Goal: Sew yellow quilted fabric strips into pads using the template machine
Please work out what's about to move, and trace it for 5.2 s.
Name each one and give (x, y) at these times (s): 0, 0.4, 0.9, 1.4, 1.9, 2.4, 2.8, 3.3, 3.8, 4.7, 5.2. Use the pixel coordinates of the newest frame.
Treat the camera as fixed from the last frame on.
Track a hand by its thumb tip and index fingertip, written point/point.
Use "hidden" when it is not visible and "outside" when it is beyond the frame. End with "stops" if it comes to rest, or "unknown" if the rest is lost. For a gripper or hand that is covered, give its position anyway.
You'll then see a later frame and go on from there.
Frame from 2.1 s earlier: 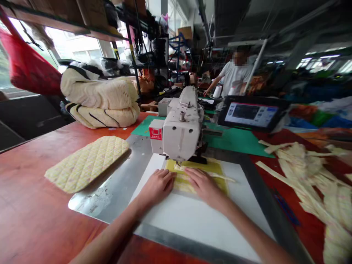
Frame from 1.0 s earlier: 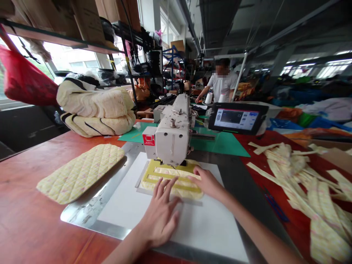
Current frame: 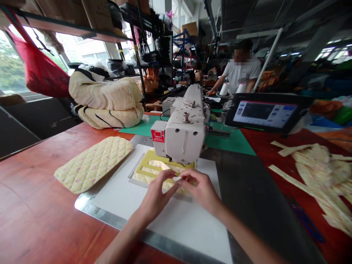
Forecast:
left hand: (177, 185)/(175, 175) (175, 185)/(173, 181) (175, 184)/(175, 184) (175, 185)/(175, 185) (175, 186)/(175, 184) (179, 183)/(177, 182) (192, 178)/(190, 179) (183, 181)/(186, 175) (178, 180)/(178, 178) (187, 177)/(183, 177) (183, 178)/(186, 178)
right hand: (178, 182)/(179, 180) (180, 184)/(180, 183) (180, 184)/(179, 181) (182, 184)/(181, 185) (184, 182)/(181, 182) (184, 180)/(181, 181) (195, 176)/(191, 176) (199, 173)/(196, 172) (199, 174)/(196, 174) (198, 174)/(196, 175) (194, 179)/(190, 177)

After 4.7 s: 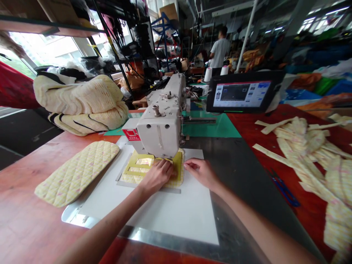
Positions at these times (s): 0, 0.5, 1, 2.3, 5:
yellow quilted pad: (151, 170) (152, 169) (151, 170) (158, 166) (189, 176)
yellow fabric strip: (153, 162) (153, 162) (153, 162) (157, 158) (185, 162)
left hand: (174, 170)/(171, 170) (170, 171)/(174, 171) (163, 167)/(173, 166) (163, 166)/(170, 163) (148, 224)/(153, 215)
right hand: (184, 165)/(183, 166) (182, 170)/(178, 169) (179, 173)/(174, 170) (184, 167)/(176, 163) (249, 182)/(256, 192)

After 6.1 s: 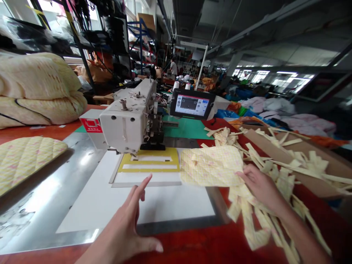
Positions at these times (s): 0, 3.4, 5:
yellow quilted pad with white backing: (26, 161) (47, 222) hidden
left hand: (159, 240)/(145, 179) (72, 249)/(81, 239) unknown
right hand: (239, 175)/(246, 178) (131, 206)/(135, 201) (35, 141)/(39, 143)

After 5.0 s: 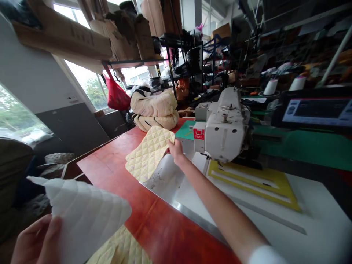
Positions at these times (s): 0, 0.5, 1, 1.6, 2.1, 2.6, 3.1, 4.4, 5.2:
yellow quilted pad: (150, 153) (187, 181) (238, 218) (246, 186) (244, 186) (242, 184) stops
right hand: (167, 140)/(167, 142) (210, 164)/(203, 177) (287, 241)/(282, 246) (300, 212)/(302, 215) (297, 210)/(303, 216) (298, 217)/(305, 220) (303, 217)/(305, 222) (301, 216)/(301, 221) (339, 230)/(334, 232)

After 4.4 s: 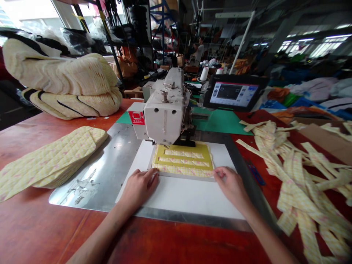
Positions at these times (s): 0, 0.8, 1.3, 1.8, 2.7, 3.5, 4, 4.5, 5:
yellow fabric strip: hidden hidden hidden (228, 183) (182, 216) (189, 217) (191, 219) (191, 156) (192, 153)
left hand: (157, 175)/(158, 172) (158, 177)/(159, 171) (153, 177)/(153, 167) unknown
right hand: (215, 171)/(215, 173) (230, 172)/(228, 174) (275, 137)/(270, 139) (232, 155)/(224, 157) (181, 177)/(181, 174) (184, 178)/(183, 180) (183, 176)/(181, 178) (182, 157)/(180, 159) (171, 155)/(170, 158)

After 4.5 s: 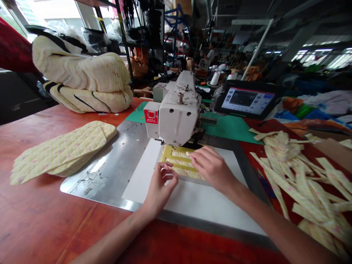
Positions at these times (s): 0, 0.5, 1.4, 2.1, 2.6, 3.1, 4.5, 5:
yellow quilted pad: (187, 164) (187, 164) (193, 163) (195, 161) (189, 160) (194, 163) (156, 153) (156, 153)
yellow fabric strip: (201, 160) (200, 157) (202, 160) (203, 157) (198, 157) (203, 160) (159, 151) (158, 151)
left hand: (179, 175)/(170, 172) (158, 175)/(158, 174) (171, 162)/(173, 156) (175, 160)/(174, 159) (168, 159)/(170, 156) (173, 163)/(175, 160) (168, 158)/(169, 157) (169, 159)/(168, 161)
right hand: (191, 160)/(189, 161) (178, 156)/(176, 159) (184, 160)/(178, 156) (191, 162)/(184, 154) (186, 163)/(180, 154) (191, 166)/(185, 157) (172, 157)/(172, 155) (172, 159)/(173, 159)

